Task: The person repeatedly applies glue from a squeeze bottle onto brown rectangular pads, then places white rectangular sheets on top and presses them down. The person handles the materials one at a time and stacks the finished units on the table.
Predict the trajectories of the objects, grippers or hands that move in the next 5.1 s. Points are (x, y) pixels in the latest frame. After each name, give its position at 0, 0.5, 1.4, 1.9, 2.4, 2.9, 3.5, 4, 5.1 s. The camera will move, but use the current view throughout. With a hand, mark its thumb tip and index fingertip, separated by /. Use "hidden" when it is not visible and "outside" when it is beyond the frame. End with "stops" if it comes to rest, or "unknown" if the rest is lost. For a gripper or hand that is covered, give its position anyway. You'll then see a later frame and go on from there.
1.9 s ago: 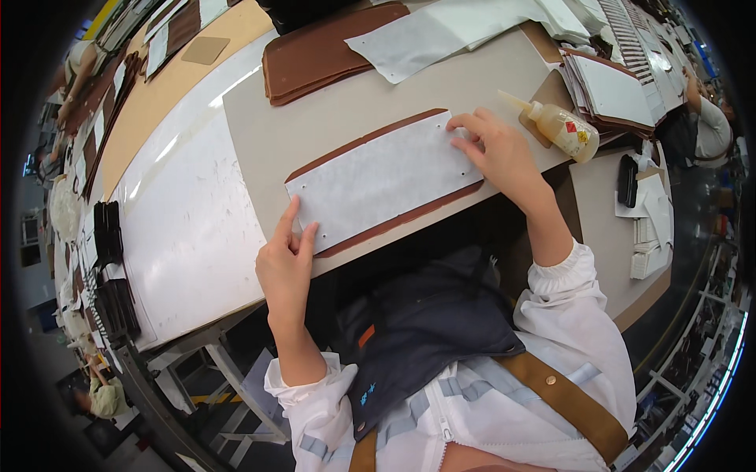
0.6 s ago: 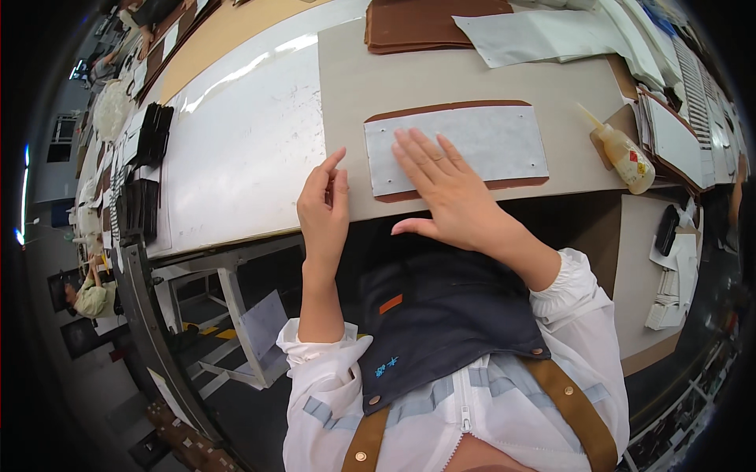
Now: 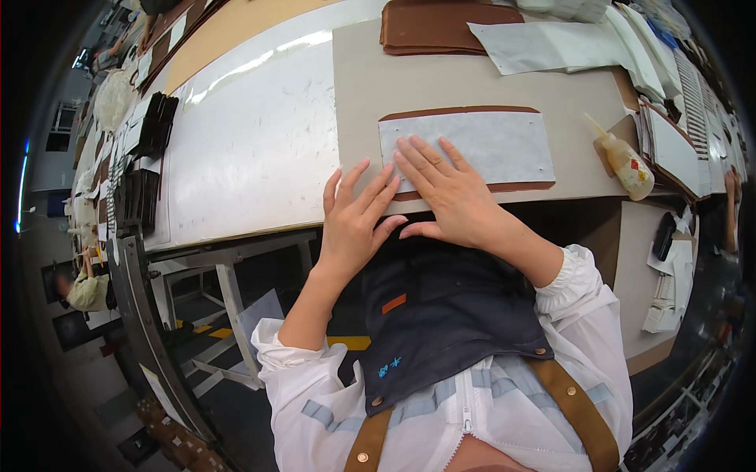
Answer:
brown pad with white sheet: (468, 151) (468, 151) (440, 133) (248, 86) stops
brown rectangular pad: (446, 26) (446, 26) (446, 26) (446, 26) (446, 26) (453, 21) (455, 19) (454, 87) (467, 138)
white rectangular sheet: (550, 46) (550, 46) (550, 46) (550, 46) (550, 46) (550, 46) (550, 46) (550, 46) (562, 67)
left hand: (394, 206)/(396, 181) (444, 171)/(431, 121) (350, 93)/(347, 81) (267, 81)/(245, 72) (397, 41)/(384, 12) (432, 52)/(432, 30) (414, 43)/(433, 28) (401, 124)/(423, 104) (434, 185)/(431, 156)
right hand: (405, 233)/(402, 156) (468, 163)/(482, 108) (562, 138)/(562, 119) (552, 140)/(555, 122) (544, 144)/(552, 123) (542, 144)/(548, 125) (540, 144)/(546, 127) (549, 133)/(554, 112) (527, 73)/(541, 57)

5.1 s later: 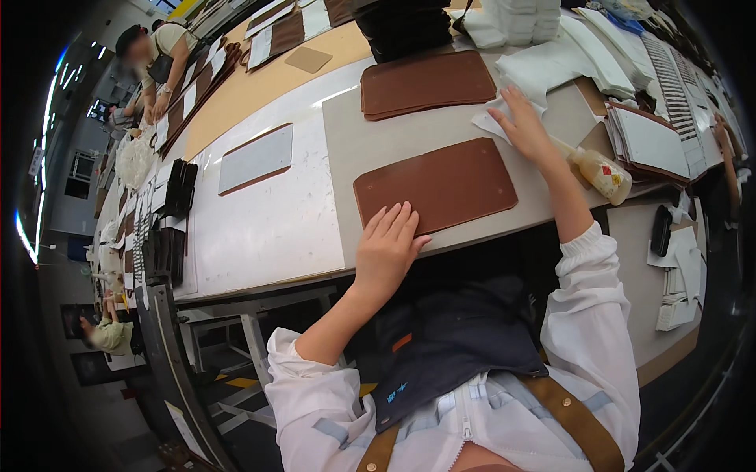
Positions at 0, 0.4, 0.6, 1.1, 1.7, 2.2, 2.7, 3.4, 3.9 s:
glue squeeze bottle: (601, 175) (601, 175) (601, 175) (590, 168) (598, 173) (634, 177) (595, 173) (571, 172) (572, 174)
left hand: (418, 233)/(412, 208) (418, 221)/(400, 175) unknown
right hand: (490, 112)/(502, 92) (466, 198)/(470, 156) (469, 202)/(477, 156) (592, 184)/(604, 160) (612, 183)/(623, 174) (660, 188)/(650, 171) (607, 179)/(617, 159) (578, 170)/(593, 159) (579, 167)/(592, 160)

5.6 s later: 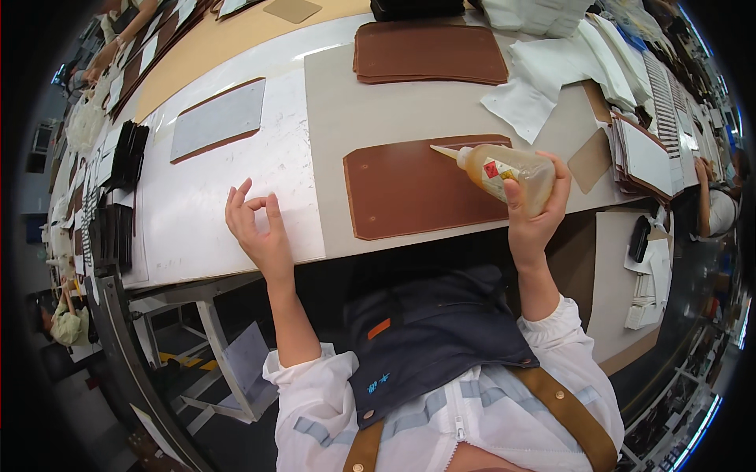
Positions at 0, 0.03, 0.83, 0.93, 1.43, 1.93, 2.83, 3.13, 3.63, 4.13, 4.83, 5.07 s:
glue squeeze bottle: (507, 175) (502, 174) (414, 132) (413, 123) (409, 133) (463, 155) (573, 120) (576, 133) (591, 175) (584, 240) (554, 255) (530, 260)
right hand: (503, 179)/(541, 153) (498, 180)/(537, 152) (417, 135)/(438, 90) (419, 121)/(433, 80) (413, 132)/(422, 92) (501, 131)/(470, 110) (594, 114)/(587, 97) (594, 123)/(586, 104) (610, 167)/(598, 146) (598, 250)/(608, 234) (553, 266)/(588, 247) (525, 276)/(565, 249)

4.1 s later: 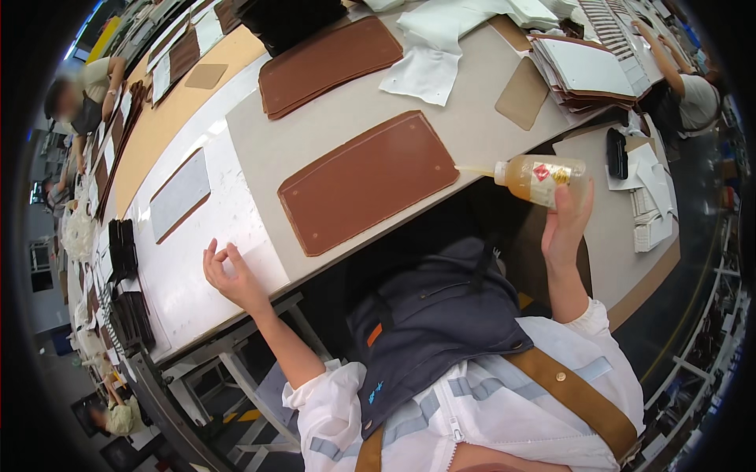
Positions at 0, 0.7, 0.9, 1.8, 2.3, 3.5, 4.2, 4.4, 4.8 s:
white rectangular sheet: (432, 50) (432, 50) (432, 50) (432, 50) (432, 50) (321, 100) (351, 210) (363, 199) (392, 207)
glue squeeze bottle: (542, 179) (509, 206) (480, 221) (424, 187) (541, 112) (538, 118) stops
left hand: (229, 247)/(233, 255) (231, 246)/(233, 253) (233, 244)/(235, 251) (235, 244)/(237, 252) (232, 247)/(235, 251) (296, 88)/(294, 85) (244, 188)/(271, 194) (256, 218)/(283, 217) (309, 241)/(292, 215)
right hand: (560, 183)/(570, 163) (509, 219)/(545, 185) (476, 240)/(514, 198) (470, 203)/(444, 147) (564, 112)/(581, 103) (375, 95)/(383, 8) (433, 201)/(423, 189) (452, 158)/(434, 147) (456, 160)/(444, 152)

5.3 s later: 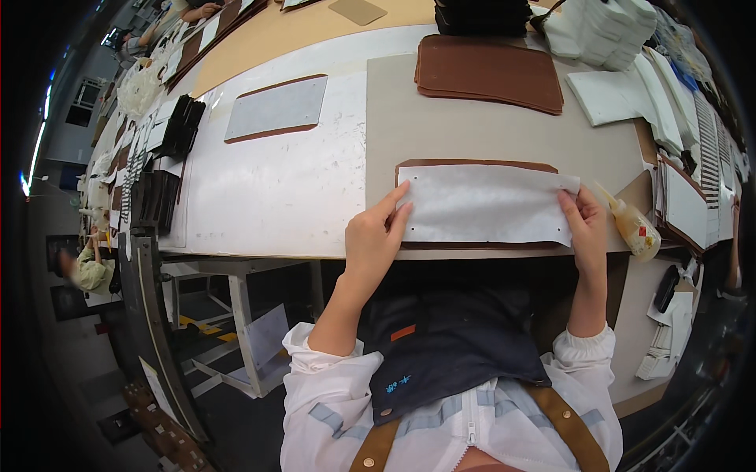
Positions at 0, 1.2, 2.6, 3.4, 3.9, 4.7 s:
left hand: (408, 208)/(406, 184) (411, 210)/(405, 184) (403, 211)/(396, 183) (403, 212)/(397, 183) (391, 203)/(386, 179) (518, 280)/(536, 226)
right hand: (562, 195)/(554, 184) (556, 191)/(552, 181) (553, 204)/(555, 193) (551, 204)/(553, 188) (561, 202)/(562, 185) (551, 245)/(553, 221)

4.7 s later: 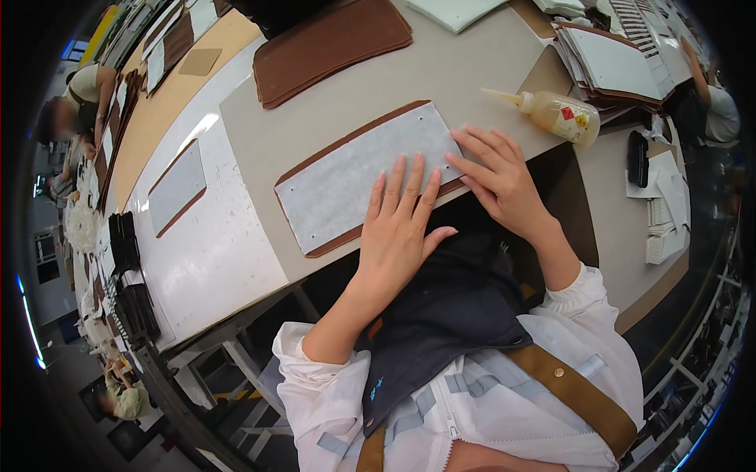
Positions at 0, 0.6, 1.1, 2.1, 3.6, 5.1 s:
left hand: (451, 231)/(437, 169) (428, 213)/(397, 157) (352, 264)/(311, 228) (352, 202)/(319, 162) (278, 218)/(262, 195) (306, 232)/(300, 212)
right hand: (466, 179)/(453, 154) (441, 173)/(430, 124) (382, 234)/(349, 187) (397, 183)/(397, 115) (364, 136)/(351, 134) (359, 216)/(328, 178)

